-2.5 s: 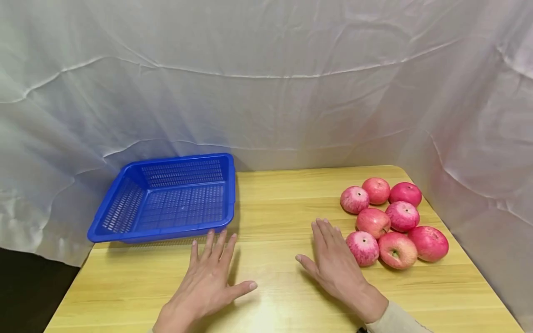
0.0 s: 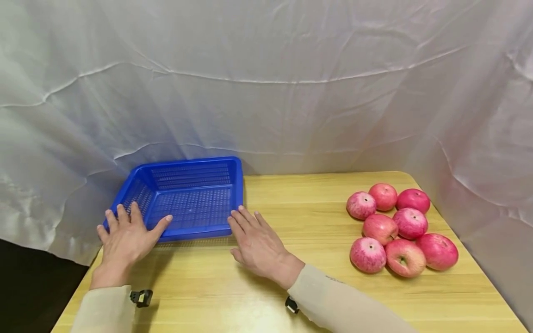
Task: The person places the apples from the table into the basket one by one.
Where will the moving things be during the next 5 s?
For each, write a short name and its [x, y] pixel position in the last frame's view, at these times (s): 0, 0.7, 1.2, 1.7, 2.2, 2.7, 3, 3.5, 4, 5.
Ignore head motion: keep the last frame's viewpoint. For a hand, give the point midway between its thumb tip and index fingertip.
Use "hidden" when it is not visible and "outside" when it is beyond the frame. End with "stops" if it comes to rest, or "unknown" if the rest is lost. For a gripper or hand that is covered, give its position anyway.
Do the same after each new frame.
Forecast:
blue plastic basket: [182, 201] [198, 201] [212, 202] [227, 201] [238, 202] [254, 202] [261, 202] [270, 204] stops
left hand: [151, 208] [160, 209] [175, 212] [190, 213] [203, 214] [220, 215] unknown
right hand: [232, 234] [251, 237] [266, 235] [280, 234] [288, 234] [304, 233] [310, 233] [321, 235] stops

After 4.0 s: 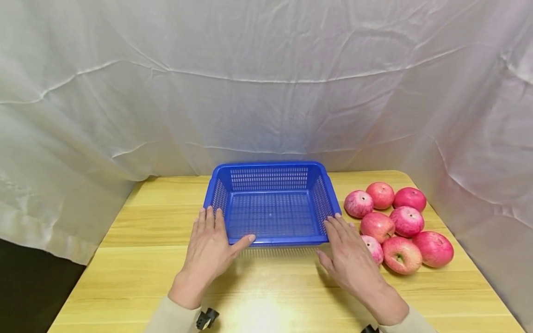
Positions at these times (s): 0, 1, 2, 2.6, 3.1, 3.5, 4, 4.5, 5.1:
mottled pink apple: [372, 250] [372, 250] [372, 250] [372, 250] [372, 250] [372, 250] [372, 250] [358, 240] [356, 240]
left hand: [237, 221] [217, 217] unknown
right hand: [324, 236] [324, 236] [326, 230] [330, 228] [353, 220] [373, 225] [368, 246] [365, 253] [363, 251]

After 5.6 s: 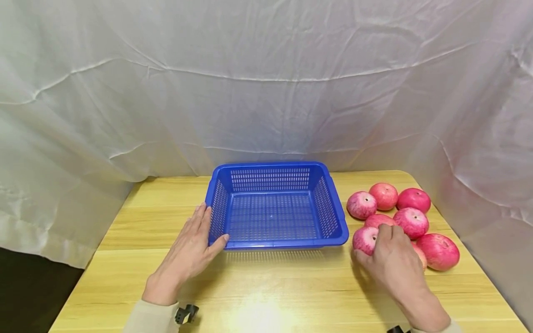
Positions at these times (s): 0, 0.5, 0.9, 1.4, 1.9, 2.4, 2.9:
mottled pink apple: [367, 241] [372, 227] [365, 215] [320, 194] [290, 183] [269, 179] [259, 186]
right hand: [371, 243] [375, 227] [368, 216] [323, 193] [290, 182] [268, 180] [259, 185]

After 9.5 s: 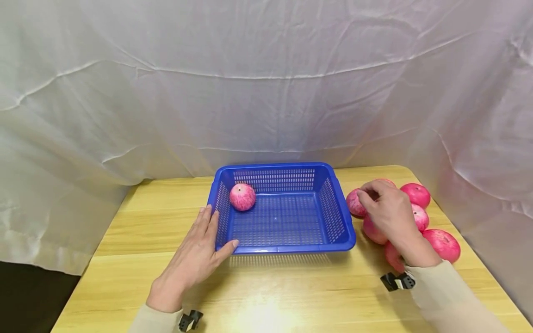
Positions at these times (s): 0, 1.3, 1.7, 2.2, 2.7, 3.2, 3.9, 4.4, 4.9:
smooth red apple: [376, 230] [377, 225] [377, 225] [375, 217] [376, 206] [373, 200] [346, 181] [308, 175] [285, 176]
right hand: [361, 192] [379, 226] [379, 225] [376, 215] [381, 206] [376, 197] [346, 178] [310, 174] [287, 175]

